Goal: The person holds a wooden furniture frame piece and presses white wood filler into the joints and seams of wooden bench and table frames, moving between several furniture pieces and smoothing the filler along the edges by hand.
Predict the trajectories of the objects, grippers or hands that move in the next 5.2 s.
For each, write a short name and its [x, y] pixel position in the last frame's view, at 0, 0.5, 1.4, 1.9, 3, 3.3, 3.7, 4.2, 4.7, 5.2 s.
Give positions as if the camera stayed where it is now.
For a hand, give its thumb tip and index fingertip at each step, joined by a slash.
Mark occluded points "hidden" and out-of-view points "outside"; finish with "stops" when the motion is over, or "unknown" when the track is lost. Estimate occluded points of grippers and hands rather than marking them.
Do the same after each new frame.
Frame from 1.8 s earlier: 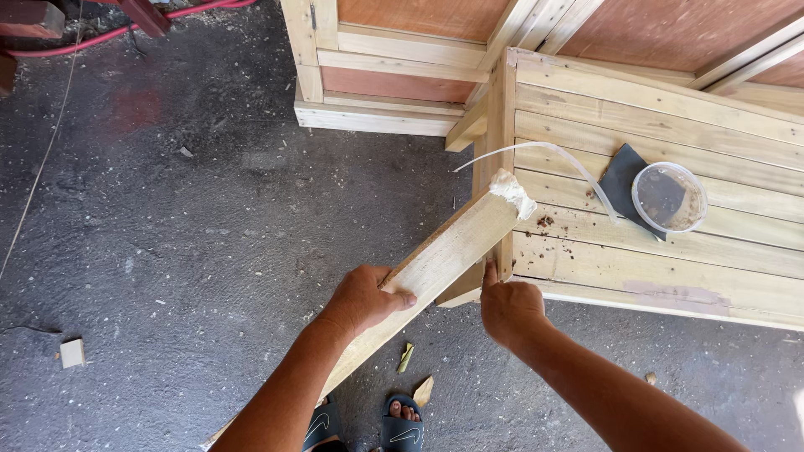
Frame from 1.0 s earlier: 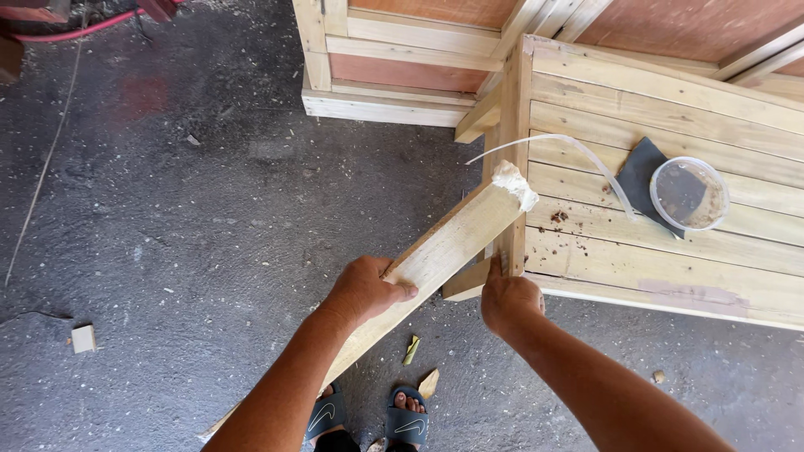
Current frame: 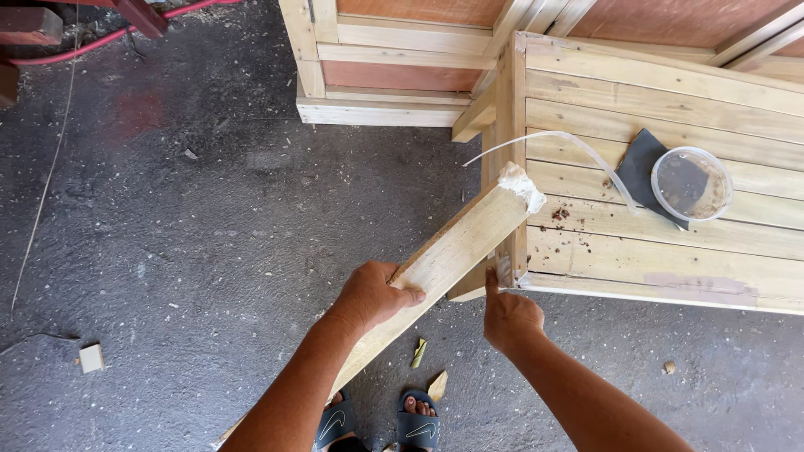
wooden plank with white filler on its tip: [402, 294] [404, 294] [405, 295] [423, 291] [421, 294] [413, 291] [402, 294] [404, 285] [392, 276] [389, 269]
left hand: [424, 298]/[411, 287] [426, 298]/[413, 288] [427, 299]/[416, 289] [445, 297]/[430, 285] [442, 298]/[427, 289] [434, 296]/[422, 287] [423, 298]/[410, 288] [424, 291]/[415, 281] [409, 287]/[403, 276] [404, 280]/[395, 269]
right hand: [499, 317]/[497, 265] [520, 324]/[512, 267] [508, 334]/[486, 291] [534, 330]/[510, 281] [517, 328]/[517, 273] [507, 326]/[511, 275] [497, 323]/[495, 273] [494, 320]/[502, 265] [486, 317]/[502, 265] [484, 317]/[494, 262]

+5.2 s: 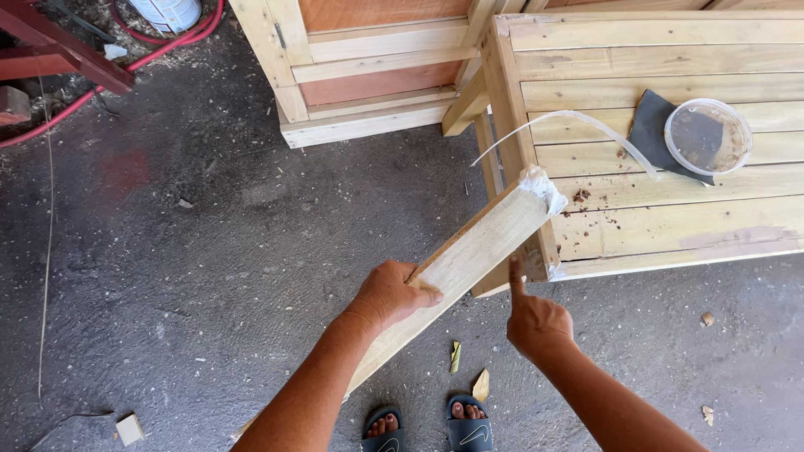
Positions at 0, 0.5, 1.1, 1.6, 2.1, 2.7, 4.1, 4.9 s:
wooden plank with white filler on its tip: [422, 291] [420, 293] [419, 302] [439, 305] [442, 308] [440, 310] [437, 304] [431, 294]
left hand: [441, 300]/[427, 289] [440, 303]/[427, 292] [442, 313]/[429, 300] [461, 317]/[447, 303] [466, 318]/[452, 304] [465, 317]/[452, 305] [462, 313]/[448, 304] [454, 302]/[439, 294]
right hand: [527, 318]/[524, 259] [536, 320]/[521, 263] [549, 321]/[534, 273] [569, 324]/[548, 268] [614, 334]/[549, 282] [568, 342]/[541, 281] [546, 313]/[536, 262] [538, 320]/[523, 269]

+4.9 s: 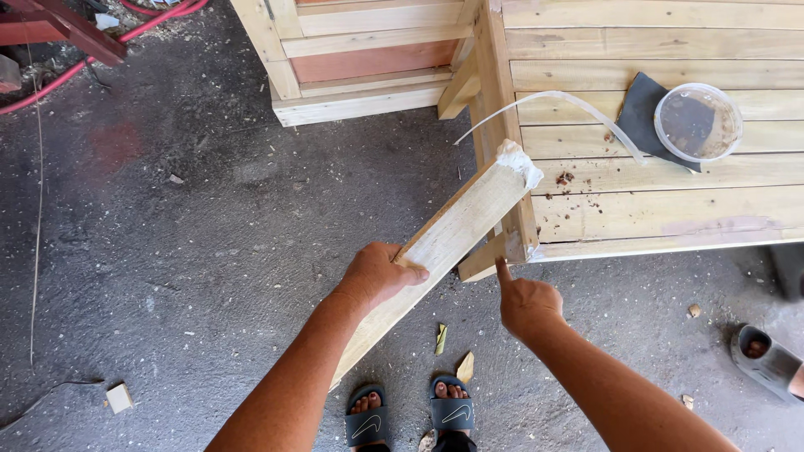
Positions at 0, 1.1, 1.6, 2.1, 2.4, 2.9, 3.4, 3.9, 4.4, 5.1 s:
wooden plank with white filler on its tip: [406, 270] [421, 282] [425, 281] [422, 279] [427, 274] [443, 276] [478, 281] [547, 255] [607, 229] [461, 94]
left hand: [427, 279]/[415, 271] [445, 291]/[432, 283] [449, 291]/[436, 282] [446, 287]/[434, 280] [452, 282]/[439, 274] [466, 285]/[450, 272] [502, 297]/[479, 285] [577, 268]/[551, 252] [634, 245]/[601, 236] [478, 106]/[464, 104]
right hand: [515, 301]/[503, 250] [547, 326]/[530, 273] [538, 312]/[522, 256] [524, 308]/[510, 256] [506, 311]/[490, 266] [601, 277]/[603, 219] [640, 257]/[667, 165] [728, 259]/[731, 186] [763, 273]/[762, 239] [635, 139]/[636, 109]

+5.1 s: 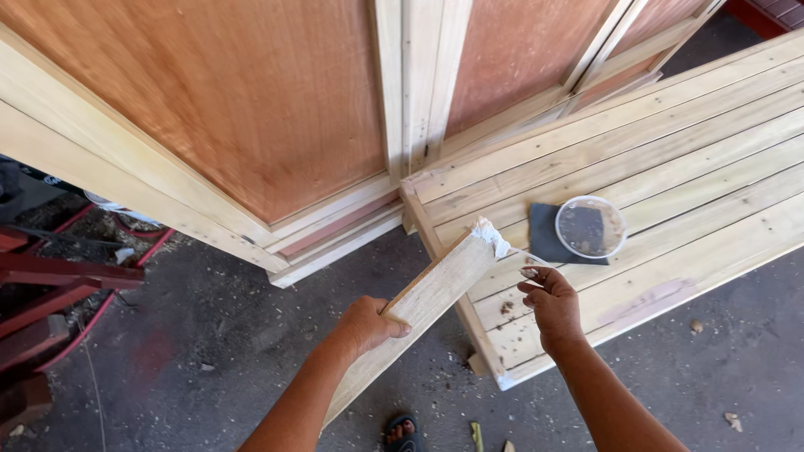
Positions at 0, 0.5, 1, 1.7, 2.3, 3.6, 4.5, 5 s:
wooden plank with white filler on its tip: [394, 321] [358, 287] [362, 276] [437, 287] [487, 310] [426, 343] [410, 347] [409, 346]
curved white plastic strip: [518, 251] [518, 251] [460, 244] [472, 366] outside stops
left hand: [407, 333]/[400, 321] [367, 298]/[364, 287] [373, 286]/[369, 276] [447, 297]/[445, 286] [500, 322]/[493, 312] [430, 356]/[425, 343] [413, 358]/[411, 346] [410, 358]/[408, 344]
right hand: [531, 297]/[524, 273] [503, 271]/[502, 247] [513, 269]/[514, 245] [565, 321]/[561, 298] [552, 380]/[546, 357] [439, 419]/[474, 380] [458, 422]/[479, 374] [453, 421]/[468, 372]

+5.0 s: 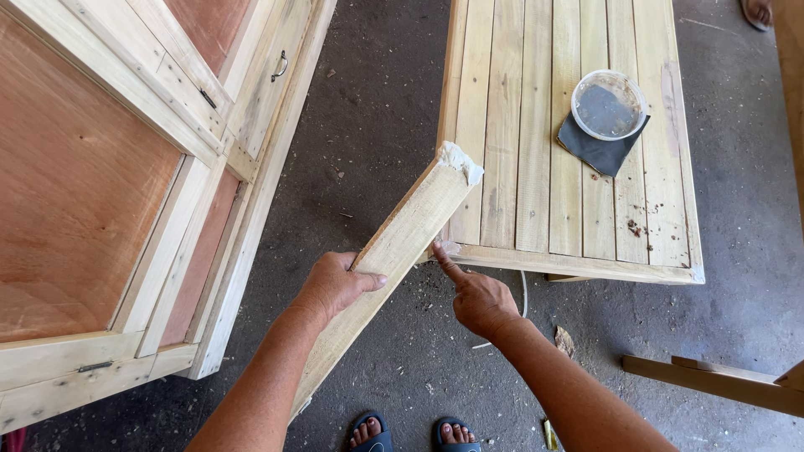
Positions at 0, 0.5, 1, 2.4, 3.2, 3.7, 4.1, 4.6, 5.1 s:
wooden plank with white filler on its tip: [372, 275] [364, 265] [360, 244] [375, 196] [379, 191] [376, 189] [377, 191] [380, 193] [373, 194]
left hand: [383, 283]/[370, 276] [376, 272]/[365, 266] [371, 250]/[362, 245] [387, 199]/[376, 199] [392, 194]/[379, 196] [389, 191]/[377, 193] [390, 195]/[376, 194] [392, 196]/[381, 197] [385, 198]/[376, 199]
right hand: [467, 294]/[440, 243] [449, 308]/[444, 240] [436, 295]/[446, 232] [481, 194]/[455, 174] [490, 189]/[447, 166] [492, 187]/[447, 168] [496, 188]/[445, 164] [497, 198]/[451, 164] [461, 204]/[469, 201]

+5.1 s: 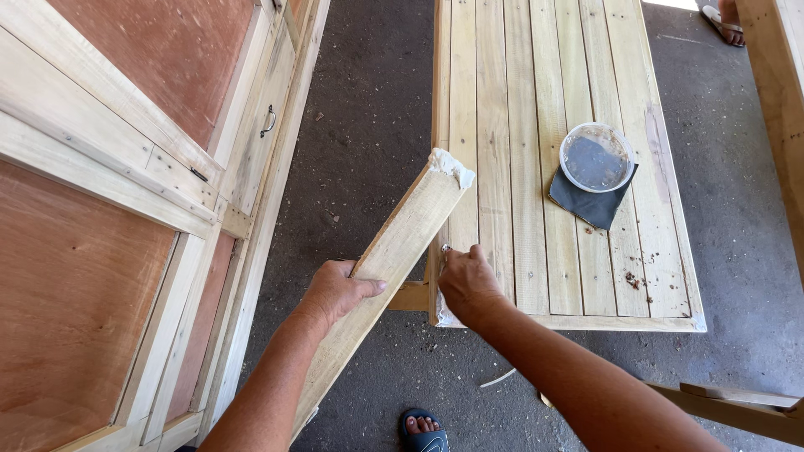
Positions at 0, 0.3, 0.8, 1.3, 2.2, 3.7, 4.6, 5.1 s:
wooden plank with white filler on its tip: [371, 281] [370, 281] [374, 277] [373, 278] [375, 281] [345, 291] [359, 291] [416, 262]
left hand: [383, 287]/[373, 283] [383, 287]/[371, 282] [386, 283]/[375, 278] [388, 283]/[375, 278] [386, 288]/[382, 279] [354, 303]/[350, 288] [370, 306]/[367, 291] [426, 274]/[422, 262]
right hand: [458, 280]/[466, 276] [482, 260]/[441, 223] [485, 257]/[434, 262] [480, 237]/[437, 239] [477, 298]/[442, 274] [461, 342]/[442, 313] [518, 308]/[500, 242] [574, 306]/[561, 255]

